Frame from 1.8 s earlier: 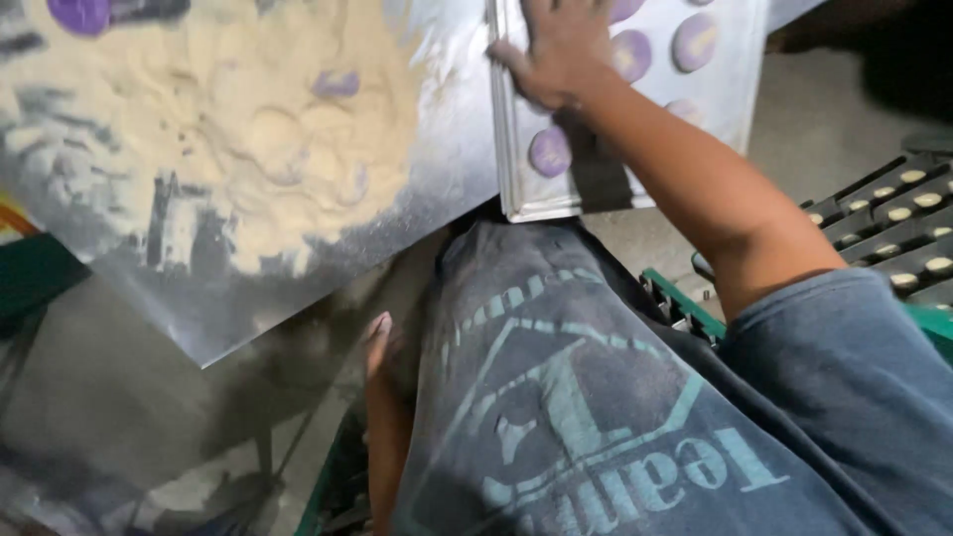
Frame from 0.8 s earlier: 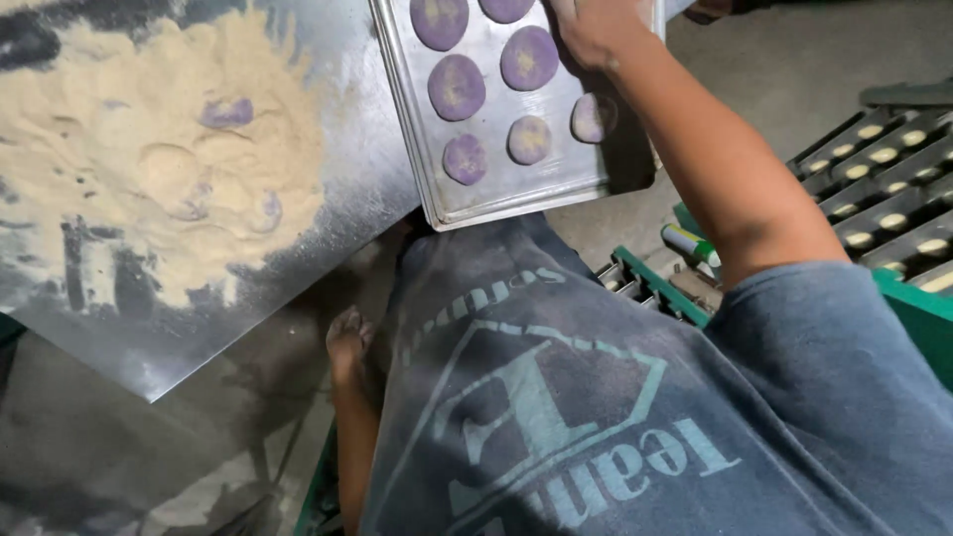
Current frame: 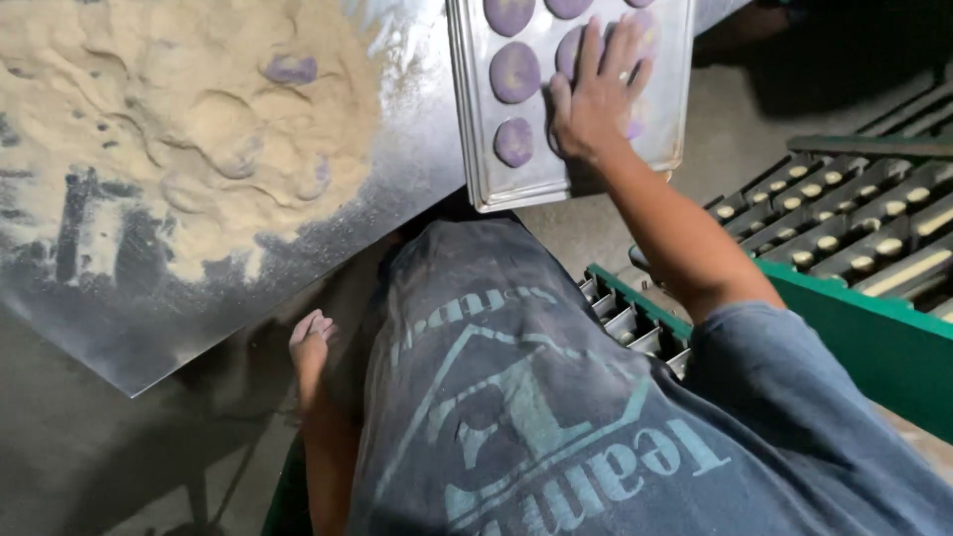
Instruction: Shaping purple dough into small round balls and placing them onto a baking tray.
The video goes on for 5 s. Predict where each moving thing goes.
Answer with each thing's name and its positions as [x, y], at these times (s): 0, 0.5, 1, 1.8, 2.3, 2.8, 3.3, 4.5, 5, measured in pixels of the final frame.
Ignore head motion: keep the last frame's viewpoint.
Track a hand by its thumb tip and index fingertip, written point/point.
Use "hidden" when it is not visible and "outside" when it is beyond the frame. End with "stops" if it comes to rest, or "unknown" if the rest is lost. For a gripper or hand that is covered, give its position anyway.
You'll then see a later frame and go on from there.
metal fork: hidden hidden hidden outside outside [556, 46] [558, 124] outside outside
left hand: [320, 313]/[320, 303] [329, 346]/[326, 338] [322, 267]/[318, 284] outside [435, 49]/[431, 10] [442, 116]/[439, 80] [443, 178]/[445, 160] [518, 80]/[512, 60] outside
right hand: [557, 74]/[605, 15] [487, 73]/[528, 6] unknown

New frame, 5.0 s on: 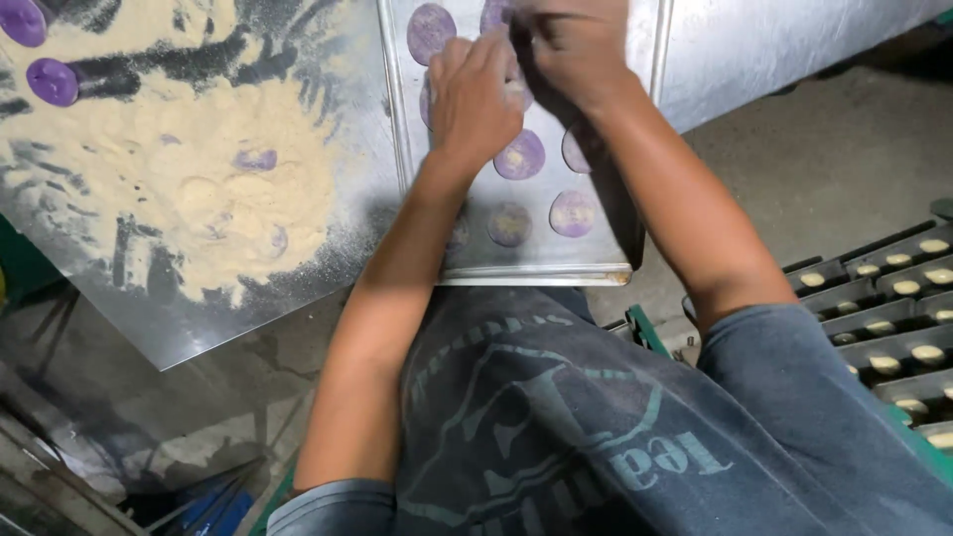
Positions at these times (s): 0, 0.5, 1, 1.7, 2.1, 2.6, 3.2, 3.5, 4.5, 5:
metal baking tray filled with purple dough rounds: [517, 104] [517, 104] [517, 104] [517, 104] [517, 104] [517, 104] [544, 119] [559, 98] [59, 205] outside
metal fork: [558, 15] hidden hidden [637, 100] [656, 159] [693, 199] outside stops
left hand: [507, 97]/[507, 59] [497, 39]/outside [530, 55]/[538, 21] [558, 167]/[568, 132] [589, 222]/[599, 193] [582, 279]/[606, 247] [467, 285]/[457, 261] [489, 272]/[473, 257] [86, 365]/[79, 330] outside

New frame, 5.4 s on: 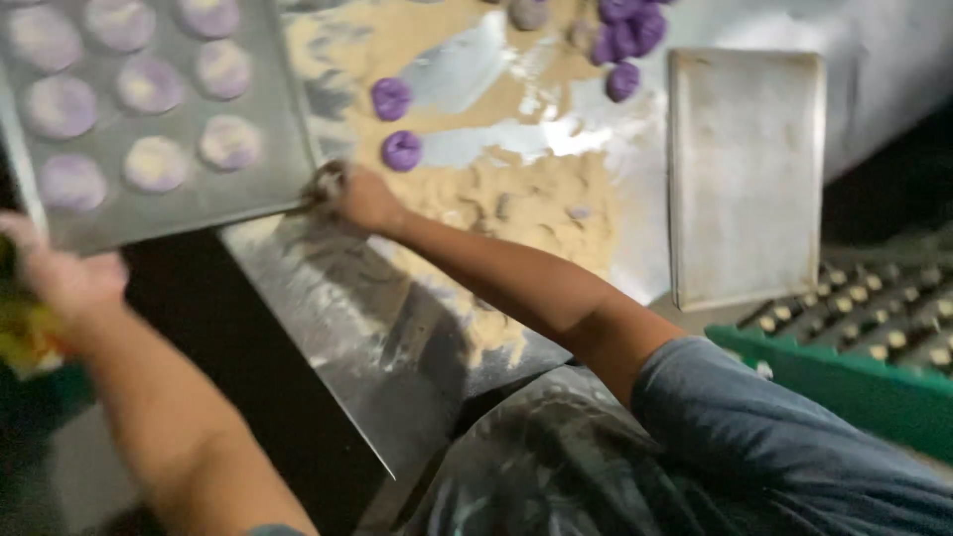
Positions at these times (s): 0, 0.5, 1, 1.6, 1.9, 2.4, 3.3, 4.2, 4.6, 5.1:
metal baking tray filled with purple dough rounds: [141, 82] [200, 67] [262, 103] stops
purple dough ball: hidden hidden hidden hidden hidden hidden [508, 253] [559, 200] [661, 90] [670, 81]
purple dough ball: hidden hidden hidden hidden hidden hidden [636, 202] [691, 180] [779, 63] hidden
left hand: outside/[39, 191] [51, 134]/[35, 131] [620, 288]/[578, 222] [602, 220]/[566, 190] [604, 217]/[557, 183] [617, 162]/[639, 152] [551, 274]/[542, 257] [648, 177]/[625, 161] [753, 59]/[733, 42] [778, 76]/[772, 41]
right hand: [329, 183]/[330, 172] [664, 228]/[652, 226] [656, 277]/[678, 214] [635, 199]/[649, 163] [614, 201]/[603, 168] [663, 195]/[661, 171] [630, 215]/[650, 195] [700, 177]/[697, 161] [788, 54]/[790, 62] [801, 63]/[797, 53]

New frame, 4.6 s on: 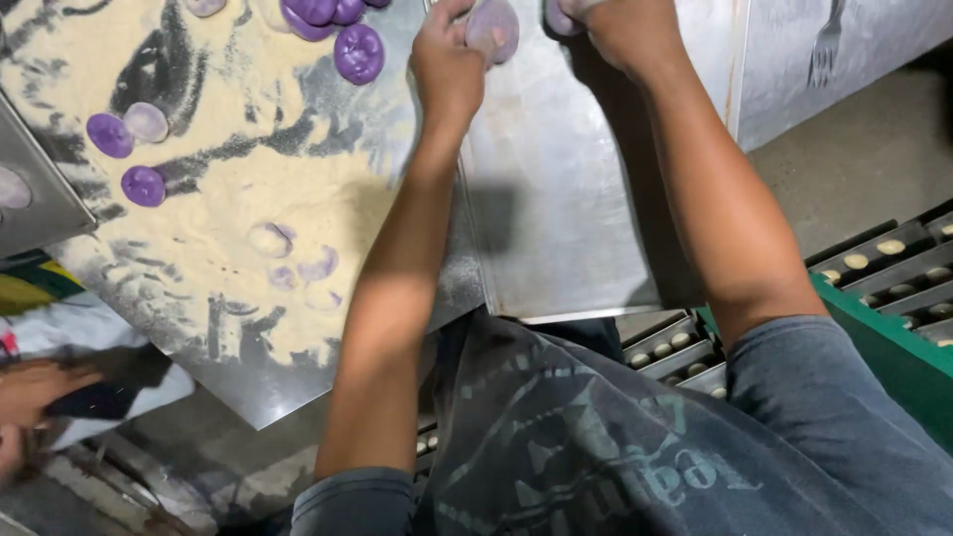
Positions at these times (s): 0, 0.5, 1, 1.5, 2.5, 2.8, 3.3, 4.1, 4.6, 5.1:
purple dough ball: [563, 15] hidden hidden hidden hidden hidden [591, 13] stops
purple dough ball: hidden hidden hidden [389, 214] [423, 173] [600, 92] hidden hidden hidden outside
purple dough ball: hidden hidden hidden [263, 254] [323, 233] [343, 260] [444, 196] [532, 88] stops
left hand: [498, 30]/outside [525, 63]/[502, 4] [415, 139]/[397, 102] [276, 277]/[253, 254] [321, 267]/[301, 241] [348, 279]/[336, 254] [466, 211]/[439, 178] [539, 96]/[513, 67] [467, 243]/[449, 210] [308, 313]/[290, 303]
right hand: outside/[582, 9] [547, 42]/[560, 10] unknown

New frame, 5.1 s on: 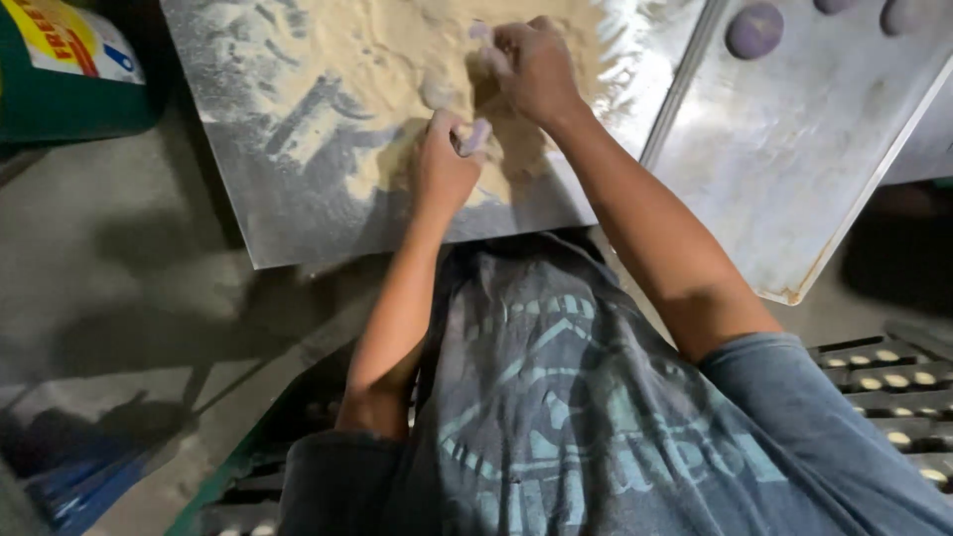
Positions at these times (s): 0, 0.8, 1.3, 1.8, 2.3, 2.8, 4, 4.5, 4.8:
purple dough ball: [472, 138] [437, 102] [420, 90] [757, 109] [805, 82] [847, 72] stops
purple dough ball: [491, 48] [513, 73] [583, 114] [826, 130] [872, 97] [909, 87] stops
purple dough ball: hidden hidden hidden hidden hidden hidden [392, 148] [403, 93] [467, 84]
purple dough ball: outside outside outside outside outside hidden outside outside [562, 61]
left hand: [472, 143]/[457, 124] [418, 113]/[408, 89] [446, 101]/[442, 68] [824, 113]/[834, 79] [868, 133]/[901, 71] [843, 139]/[861, 86] [375, 146]/[387, 145] [401, 95]/[407, 84] [466, 88]/[467, 73]
right hand: [493, 51]/[500, 30] [474, 80]/[482, 56] [604, 119]/[610, 100] [895, 128]/[913, 127] [925, 115]/outside outside outside outside [541, 74]/[561, 57]

